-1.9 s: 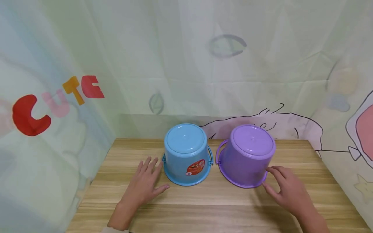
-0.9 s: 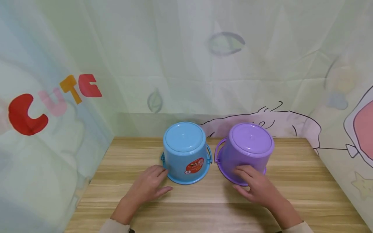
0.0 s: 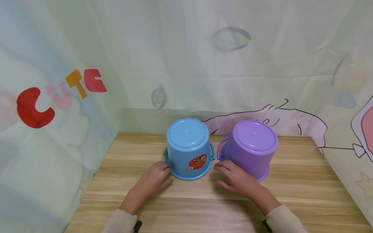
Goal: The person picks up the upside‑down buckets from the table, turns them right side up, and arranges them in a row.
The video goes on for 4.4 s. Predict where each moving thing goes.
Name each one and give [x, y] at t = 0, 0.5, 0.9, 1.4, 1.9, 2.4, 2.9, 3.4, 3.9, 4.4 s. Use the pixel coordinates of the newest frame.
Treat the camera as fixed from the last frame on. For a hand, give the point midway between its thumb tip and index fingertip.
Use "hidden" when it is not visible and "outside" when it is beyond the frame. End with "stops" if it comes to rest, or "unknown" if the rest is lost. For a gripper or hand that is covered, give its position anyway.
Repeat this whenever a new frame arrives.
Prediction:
right hand: [208, 174] [205, 172] [203, 172] [202, 172] stops

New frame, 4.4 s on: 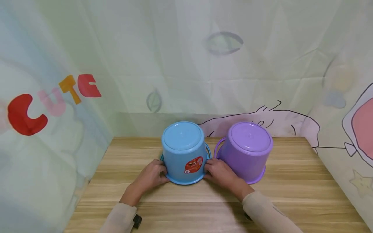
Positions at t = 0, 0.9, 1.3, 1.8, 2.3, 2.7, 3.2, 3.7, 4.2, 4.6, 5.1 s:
blue plastic bucket: [185, 153] [186, 151] [186, 151] [187, 151] [186, 150] [187, 151] [188, 147] [188, 145] [188, 146] [188, 148] [188, 150]
left hand: [161, 177] [160, 177] [158, 175] [156, 172] [155, 172] [155, 172] [155, 169] [155, 168] [155, 168] [155, 165] [154, 163]
right hand: [197, 174] [202, 173] [202, 173] [203, 173] [203, 170] [205, 171] [205, 169] [207, 165] [207, 164] [207, 164] [209, 159]

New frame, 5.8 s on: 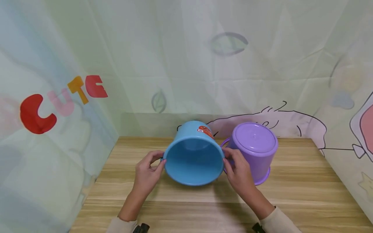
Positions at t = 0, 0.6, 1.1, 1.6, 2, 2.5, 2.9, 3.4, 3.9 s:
blue plastic bucket: [194, 153] [194, 154] [194, 154] [194, 151] [192, 147] [192, 145] [191, 145] [189, 148] [189, 149]
left hand: [159, 157] [160, 152] [160, 147] [161, 141] [160, 137] [159, 134] stops
right hand: [216, 153] [215, 147] [214, 144] [214, 139] [212, 134] [211, 130] [208, 131] stops

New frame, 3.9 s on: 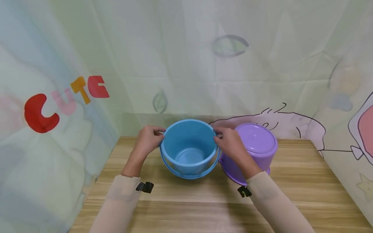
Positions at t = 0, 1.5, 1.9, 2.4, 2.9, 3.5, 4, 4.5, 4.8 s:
blue plastic bucket: [189, 149] [190, 149] [189, 148] [189, 145] [188, 143] stops
left hand: [159, 133] [163, 142] [163, 142] [164, 138] [163, 136] [162, 134] [160, 132] [164, 134] [169, 136]
right hand: [207, 132] [206, 143] [206, 143] [204, 139] [203, 136] [202, 136] [205, 139] [220, 143] [229, 146]

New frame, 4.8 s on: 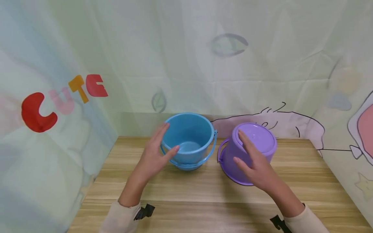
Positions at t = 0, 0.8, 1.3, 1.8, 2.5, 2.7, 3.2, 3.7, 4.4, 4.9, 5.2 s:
left hand: [168, 135] [190, 151] [205, 162] [214, 170] [221, 177] stops
right hand: [228, 145] [257, 155] [266, 163] [267, 171] [262, 176] [261, 176] [260, 177] stops

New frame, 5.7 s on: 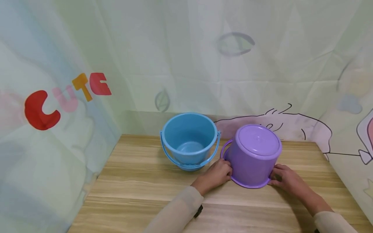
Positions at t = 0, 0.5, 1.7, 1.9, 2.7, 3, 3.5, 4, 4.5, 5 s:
right hand: [260, 180] [260, 181] [266, 180] [266, 178] [273, 180] [275, 180] [277, 177] [276, 177] [278, 177] [278, 174]

